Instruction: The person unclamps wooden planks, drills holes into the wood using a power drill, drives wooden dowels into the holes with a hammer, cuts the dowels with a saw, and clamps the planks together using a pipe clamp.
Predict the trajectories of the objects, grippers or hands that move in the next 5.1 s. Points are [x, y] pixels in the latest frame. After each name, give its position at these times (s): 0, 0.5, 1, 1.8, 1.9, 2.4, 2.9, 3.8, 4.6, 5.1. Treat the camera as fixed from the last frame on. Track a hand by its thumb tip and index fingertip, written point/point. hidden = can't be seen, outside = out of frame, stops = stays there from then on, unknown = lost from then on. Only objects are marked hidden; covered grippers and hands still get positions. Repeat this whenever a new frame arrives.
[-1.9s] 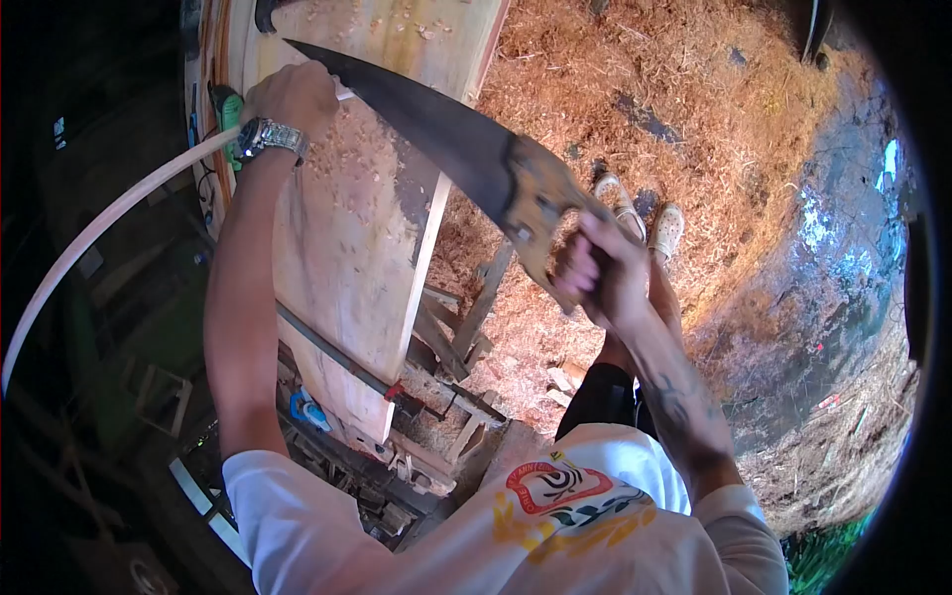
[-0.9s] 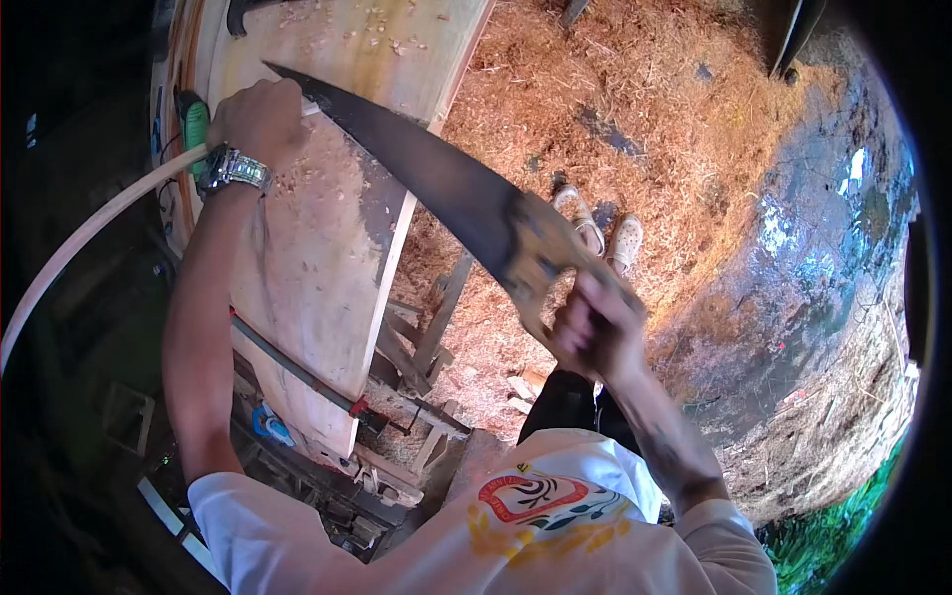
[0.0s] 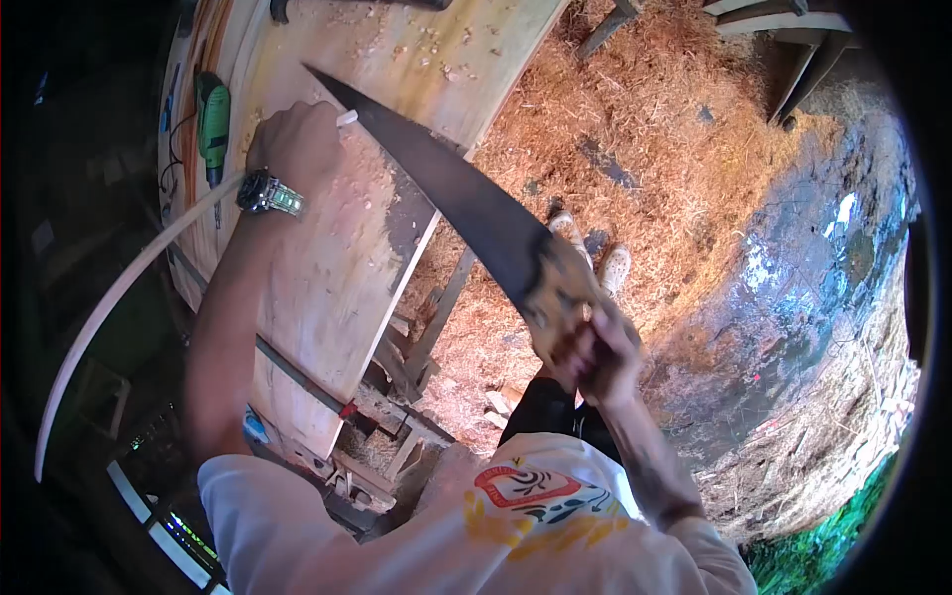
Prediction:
hand saw with wooden handle: [479, 211] [410, 161] outside stops
long thin wooden dowel rod: [156, 245] [224, 319] [288, 280] [279, 260] stops
black claw hammer: [283, 7] [283, 7] [283, 7] [296, 160] [302, 159] [286, 161] [277, 132] [581, 86] [299, 49] [352, 7]
left hand: [330, 138]/[319, 127] [278, 181]/[276, 169] [284, 259]/[257, 237] [312, 243]/[274, 238] [313, 243]/[277, 237] [309, 243]/[274, 239] [313, 243]/[282, 239] [489, 171]/[494, 165] [478, 193]/[491, 186] [524, 273]/[539, 262]
right hand: [596, 303]/[581, 307] [585, 306]/[572, 344] outside [381, 205]/[437, 201] [380, 202]/[437, 194] [361, 208]/[385, 193] [344, 221]/[383, 193] [640, 176]/[654, 183] [297, 62]/[293, 43] outside

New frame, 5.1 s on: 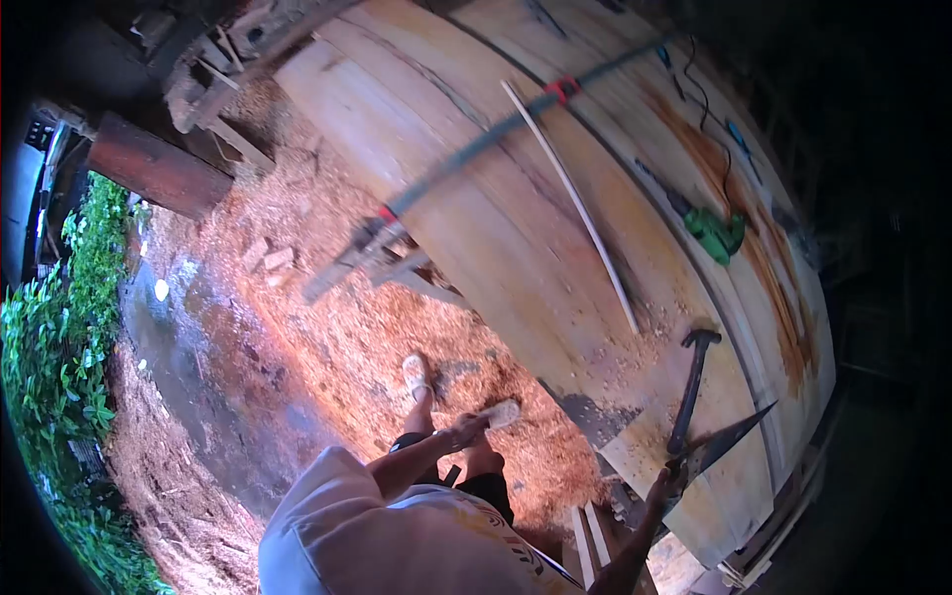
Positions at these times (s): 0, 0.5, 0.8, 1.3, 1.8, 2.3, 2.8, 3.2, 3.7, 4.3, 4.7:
left hand: [483, 410]/[490, 423] [286, 319]/[289, 312] [310, 285]/[313, 279] [295, 241]/[306, 239] [368, 226]/[368, 219] [381, 251]/[375, 242] [315, 206]/[321, 212] [265, 163]/[270, 169] [265, 129]/[271, 138] [309, 130]/[319, 135] [328, 219]/[344, 249]
right hand: [666, 470]/[683, 462] [453, 364]/[454, 363] [335, 270]/[344, 261] [342, 268]/[341, 278] [340, 264]/[340, 271] [337, 284]/[350, 295] [335, 266]/[346, 273] [337, 251]/[330, 264] [351, 238]/[335, 256] [345, 237]/[344, 251] [344, 272]/[341, 261]

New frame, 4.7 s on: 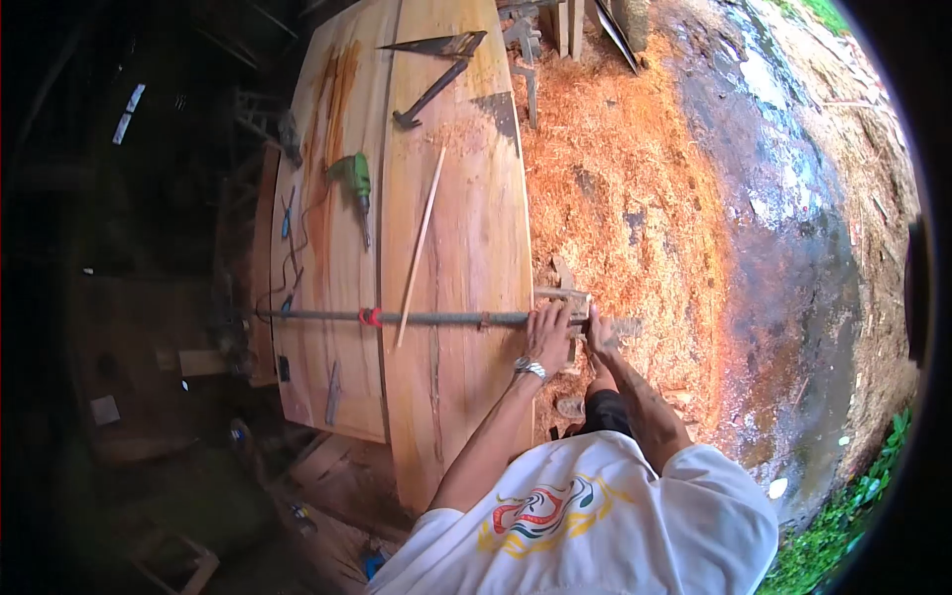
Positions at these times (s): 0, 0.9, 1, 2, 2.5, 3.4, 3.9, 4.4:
gray pipe clamp with red jaws: [424, 318] [426, 318] [422, 320] [426, 315] [431, 312] [433, 315] [425, 312] [402, 319]
left hand: [563, 339]/[566, 307] [572, 328]/[571, 302] [573, 328]/[568, 305] [560, 331]/[567, 322] [564, 333]/[572, 321] [564, 328]/[571, 319] [559, 325]/[561, 314] [549, 330]/[545, 323]
right hand: [592, 311]/[590, 323] [600, 316]/[608, 319] [611, 327]/[604, 334] [595, 318]/[598, 309] [596, 335]/[595, 333] [605, 309]/[611, 302] [590, 266]/[588, 284] [556, 293]/[563, 321]

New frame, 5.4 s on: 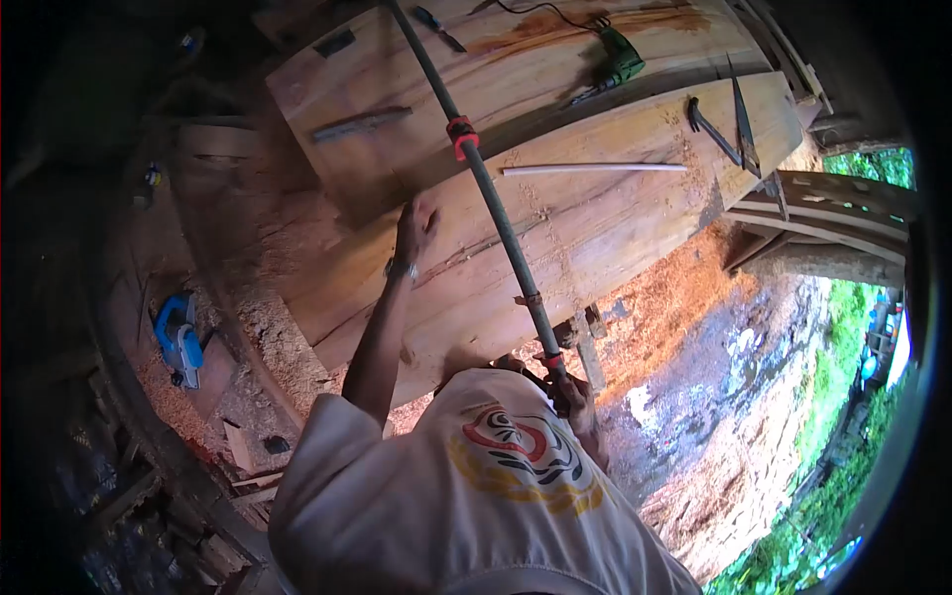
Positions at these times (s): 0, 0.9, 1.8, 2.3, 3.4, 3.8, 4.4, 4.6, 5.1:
gray pipe clamp with red jaws: [491, 201] [581, 354] [474, 359] [396, 274] [364, 272] [373, 284] [397, 310] [399, 309] [415, 334]
left hand: [439, 212]/[426, 193] [540, 221]/[547, 245] [341, 143]/[344, 157] [301, 78]/[296, 84] [285, 116]/[289, 118] [393, 264]/[391, 247] [439, 410]/[447, 387] stops
right hand: [569, 378]/[555, 393] [635, 523]/[622, 517] [553, 480]/[559, 468] [482, 418]/[495, 407] [456, 408]/[464, 396] [456, 409]/[463, 399] [488, 424]/[493, 421] [480, 416]/[478, 412] [483, 454]/[474, 450]

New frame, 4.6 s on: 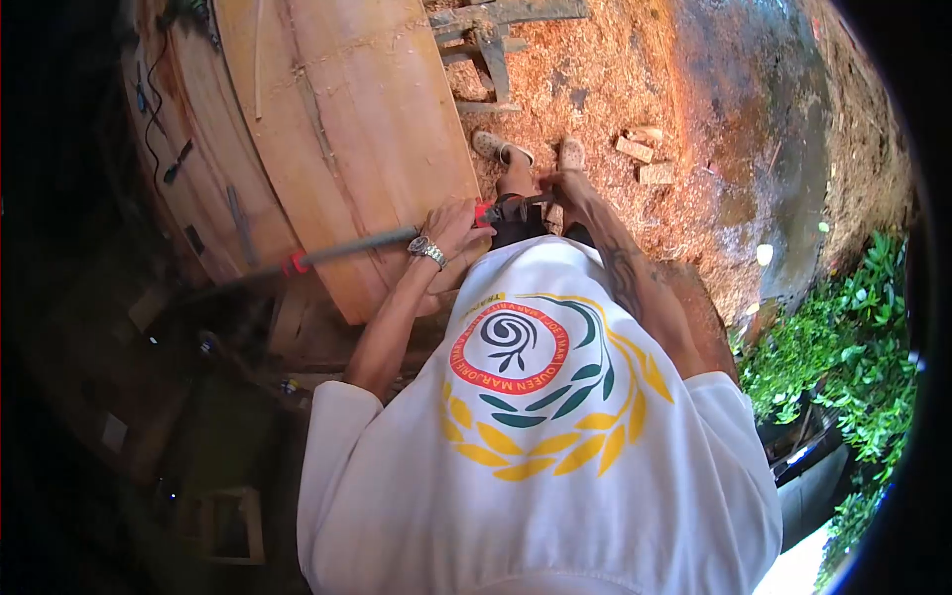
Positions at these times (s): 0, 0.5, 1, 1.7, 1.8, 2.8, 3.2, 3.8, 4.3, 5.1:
left hand: [492, 233]/[470, 210] [497, 241]/[479, 216] [498, 238]/[477, 216] [496, 231]/[477, 210] [496, 231]/[478, 209] [504, 223]/[501, 210] stops
right hand: [544, 178]/[541, 178] [569, 213]/[565, 217] [570, 235]/[567, 218] [563, 198]/[559, 203] [563, 195]/[555, 205] [549, 197]/[547, 188] [546, 199]/[550, 207] [548, 198]/[557, 205] [560, 199]/[557, 192] [550, 175]/[546, 177]

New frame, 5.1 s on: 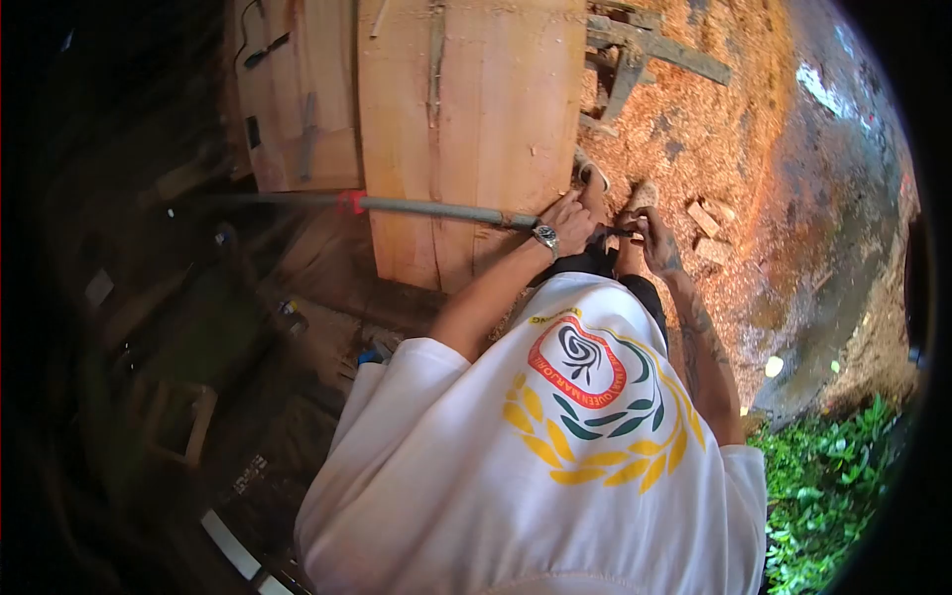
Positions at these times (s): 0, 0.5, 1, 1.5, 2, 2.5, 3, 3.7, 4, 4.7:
gray pipe clamp with red jaws: [409, 205] [411, 205] [421, 206] [411, 208] [406, 208] [404, 208] [407, 208] [406, 207] [407, 202] [462, 194]
left hand: [580, 238]/[584, 227] [579, 241]/[585, 228] [588, 237]/[591, 223] [583, 236]/[586, 223] [586, 235]/[591, 225] [589, 227]/[587, 229] [582, 237]/[587, 230] [582, 234]/[585, 229] [584, 235]/[584, 233] [631, 225]/[630, 224]
right hand: [641, 218]/[635, 218] [627, 211]/[620, 219] [629, 235]/[629, 230] [618, 234]/[620, 243] [621, 240]/[617, 230] [617, 179]/[620, 182] [624, 227]/[626, 206] [623, 231]/[617, 235] [626, 225]/[623, 246] [624, 237]/[625, 249]

